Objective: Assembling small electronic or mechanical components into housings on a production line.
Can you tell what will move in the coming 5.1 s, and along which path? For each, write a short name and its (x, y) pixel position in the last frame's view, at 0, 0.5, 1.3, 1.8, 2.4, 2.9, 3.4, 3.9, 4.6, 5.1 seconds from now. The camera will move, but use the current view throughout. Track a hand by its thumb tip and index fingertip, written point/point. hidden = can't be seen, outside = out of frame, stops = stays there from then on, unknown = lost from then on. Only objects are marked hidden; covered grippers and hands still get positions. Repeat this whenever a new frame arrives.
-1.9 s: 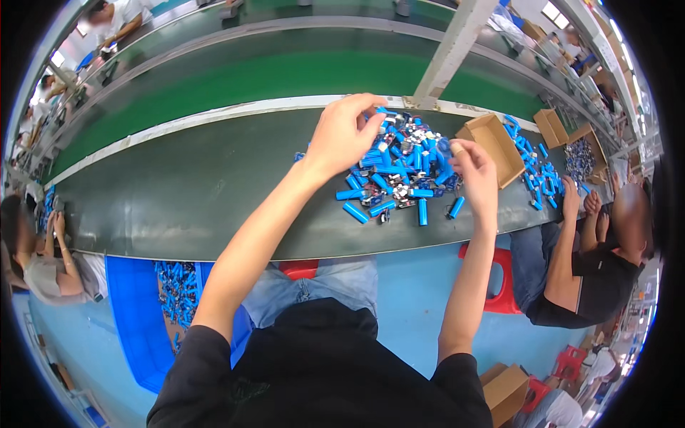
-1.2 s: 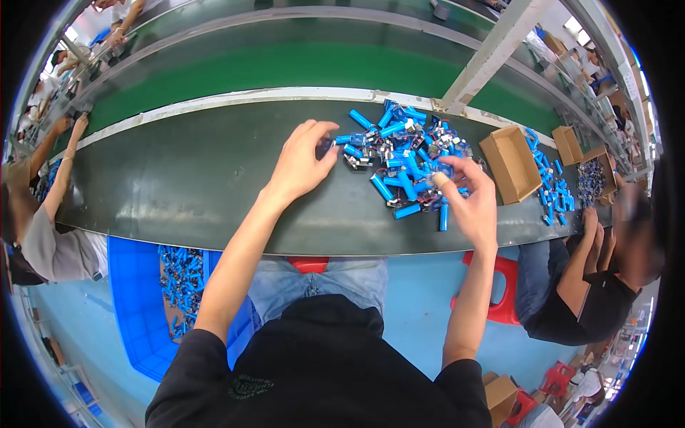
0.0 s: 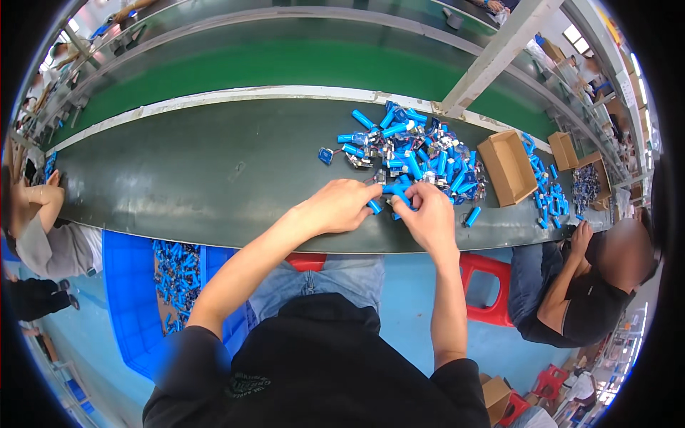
blue battery with wired circuit board: (374, 205) (360, 200) stops
blue battery with wired circuit board: (402, 197) (492, 172) hidden hidden hidden hidden hidden hidden hidden hidden
blue battery with wired circuit board: hidden hidden (413, 172) (479, 160) hidden hidden hidden hidden hidden hidden
left hand: (370, 208)/(372, 196) (346, 169)/(354, 161) (327, 178)/(327, 171) (372, 175)/(379, 160) (357, 152)/(363, 135) (396, 150)/(398, 127) (396, 162)/(401, 132) (266, 98)/(252, 119) (267, 102)/(248, 124) (266, 105)/(246, 127)
right hand: (403, 197)/(411, 198) (497, 171)/(482, 177) (407, 176)/(419, 167) (471, 159)/(477, 152) (426, 170)/(439, 167) (464, 161)/(473, 153) (454, 173)/(469, 165) (380, 224)/(389, 248) (377, 225)/(381, 248) (488, 177)/(483, 198)

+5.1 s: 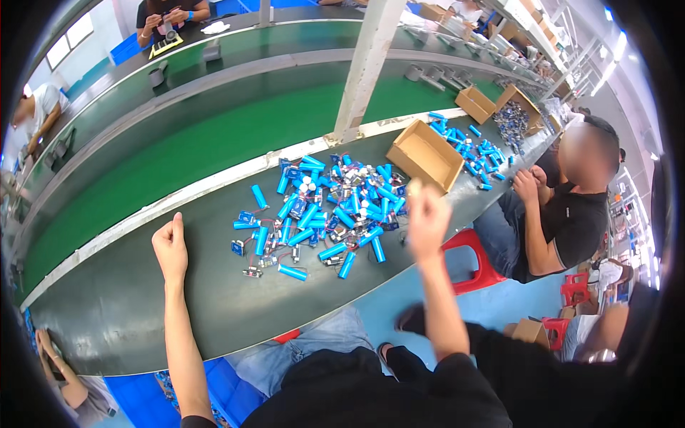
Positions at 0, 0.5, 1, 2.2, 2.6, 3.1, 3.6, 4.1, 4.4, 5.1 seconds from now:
blue battery with wired circuit board: (292, 272) (292, 272) (292, 272) (299, 265) (329, 247) (272, 343) (260, 322) (262, 320) (261, 332) (272, 334)
left hand: (177, 212)/(171, 240) (175, 228)/(169, 252) (178, 228)/(172, 254) (267, 303)/(238, 267) (252, 303)/(228, 279) (262, 337)/(262, 318) (262, 325)/(258, 311) (267, 327)/(258, 309) (257, 331)/(251, 318) (266, 331)/(259, 311)
right hand: (411, 187)/(415, 208) (430, 92)/(442, 86) (424, 87)/(430, 82) (305, 271)/(312, 259) (339, 257)/(336, 249) (305, 335)/(301, 325) (283, 315)/(275, 307) (281, 310)/(273, 306) stops

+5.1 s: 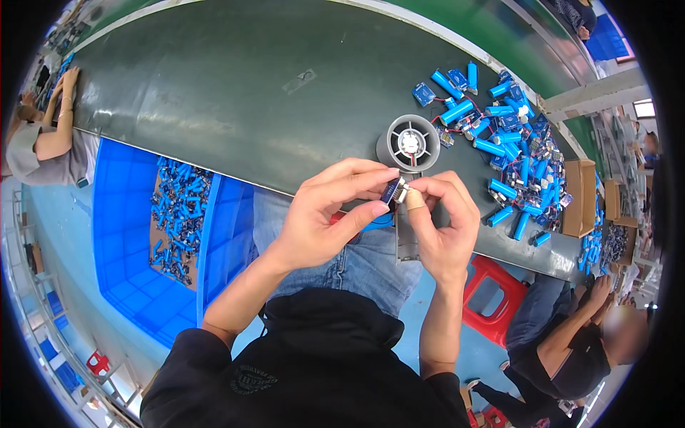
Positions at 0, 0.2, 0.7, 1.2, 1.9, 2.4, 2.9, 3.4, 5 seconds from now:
gray handheld fan housing: (409, 169) (409, 169) (409, 169) (409, 169) (409, 169) (449, 91) outside outside outside
blue battery with wired circuit board: (382, 216) (381, 218) (377, 226) (374, 227) (377, 227) (412, 105) outside outside outside
left hand: (377, 207)/(395, 178) (376, 211)/(397, 183) (377, 213)/(399, 185) (370, 207)/(399, 182) (374, 202)/(398, 175) (403, 114)/(422, 72) outside outside (566, 114)/(562, 116)
right hand: (410, 195)/(413, 189) (409, 194)/(412, 188) (407, 195)/(416, 190) (402, 192)/(413, 187) (409, 189)/(420, 176) (450, 144)/(449, 147) outside (500, 72)/(511, 90) (585, 140)/(591, 147)

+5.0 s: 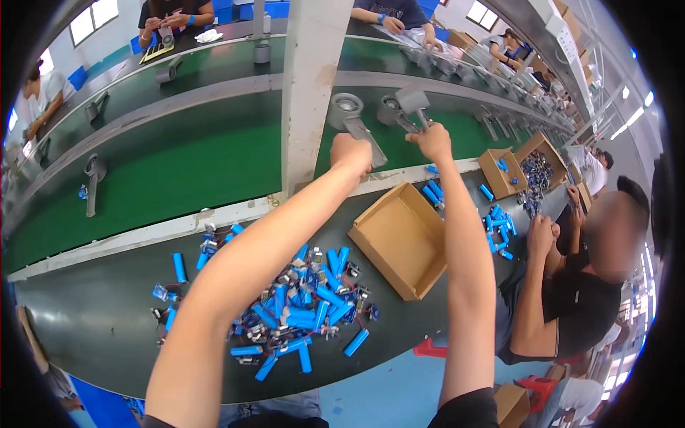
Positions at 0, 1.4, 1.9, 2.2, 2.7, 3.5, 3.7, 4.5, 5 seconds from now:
gray handheld fan housing: (352, 121) (36, 306) hidden hidden hidden hidden hidden hidden hidden
gray handheld fan housing: (393, 112) (47, 303) stops
gray handheld fan housing: (414, 106) (43, 272) (106, 343) (160, 357) (140, 369) stops
blue battery with wired circuit board: hidden hidden hidden (181, 270) (144, 330) (137, 390) (139, 387) (142, 384) (144, 382)
left hand: (354, 145)/(354, 151) (42, 313)/(41, 313) (112, 338)/(86, 309) (168, 358)/(137, 320) (139, 360)/(114, 328) (163, 381)/(158, 377) (167, 376)/(160, 374) (150, 372)/(147, 369) (152, 377)/(140, 357)
right hand: (409, 137)/(423, 136) (48, 295)/(66, 285) (143, 335)/(147, 315) (181, 279)/(185, 254) (151, 338)/(147, 319) (177, 372)/(167, 367) (170, 368)/(159, 366) (164, 366)/(157, 358) (168, 366)/(163, 360)

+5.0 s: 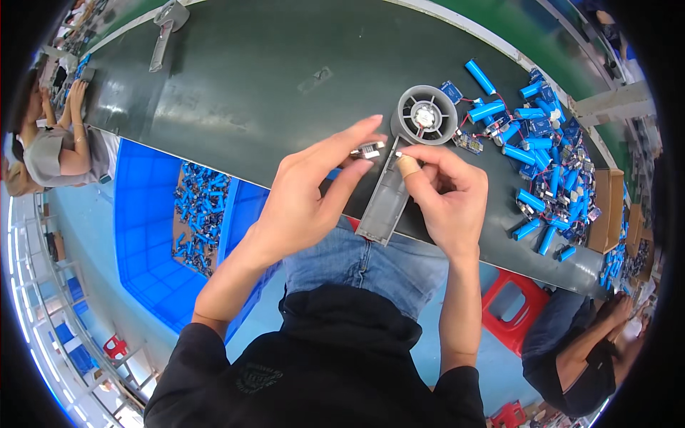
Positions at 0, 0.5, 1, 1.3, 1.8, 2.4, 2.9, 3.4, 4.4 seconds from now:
gray handheld fan housing: (409, 147) (409, 147) (409, 147) (409, 147) (409, 147) (409, 147) (407, 153) outside outside
blue battery with wired circuit board: (337, 171) (371, 166) (373, 168) (386, 161) (381, 163) (381, 159) (351, 170) (403, 11) outside
left hand: (359, 169)/(380, 129) (367, 178)/(392, 144) (365, 179)/(391, 149) (367, 178)/(391, 150) (361, 174)/(389, 149) (359, 170)/(388, 145) (343, 176)/(368, 146) outside/(390, 10) outside
right hand: (404, 166)/(402, 153) (409, 160)/(407, 147) (405, 163)/(410, 149) (404, 162)/(414, 154) (404, 162)/(410, 156) (402, 157)/(410, 150) (410, 193)/(418, 189) outside (526, 82)/(540, 101)

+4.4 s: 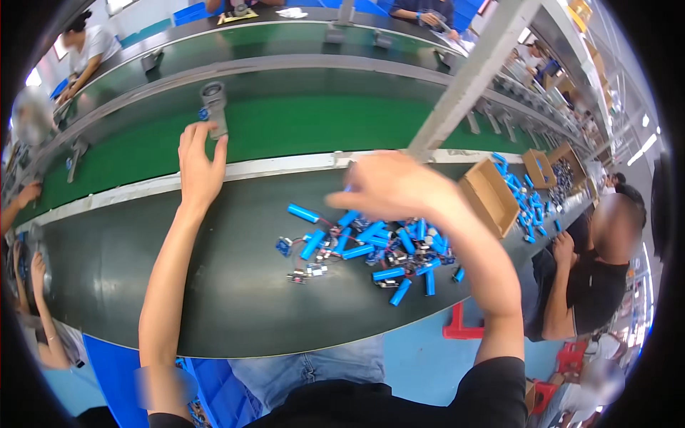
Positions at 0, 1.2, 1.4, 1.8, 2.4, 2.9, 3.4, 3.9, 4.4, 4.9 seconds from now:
gray handheld fan housing: hidden (477, 124) (482, 131) (474, 156) (475, 163) (155, 226) (63, 267) (56, 267) (57, 282) (57, 282)
gray handheld fan housing: hidden (513, 117) (505, 124) (495, 119) (500, 102) (540, 190) (77, 222) (73, 225) (248, 290) (278, 325)
gray handheld fan housing: hidden (484, 111) (484, 111) (484, 111) (480, 107) (461, 200) (87, 244) (78, 254) stops
left hand: (223, 137)/(216, 126) (480, 136)/(482, 147) (475, 147)/(474, 157) (454, 180)/(442, 188) (452, 201)/(441, 190) (187, 247)/(165, 231) (83, 260)/(75, 267) (70, 261)/(58, 259) (277, 267)/(249, 215) (295, 297)/(284, 260)
right hand: (341, 191)/(365, 190) (489, 160)/(481, 156) (500, 135)/(507, 143) (482, 128)/(489, 134) (469, 122)/(484, 125) (473, 243)/(489, 210) (103, 260)/(110, 231) (87, 260)/(113, 233) (294, 278)/(307, 251) (413, 160)/(412, 152)

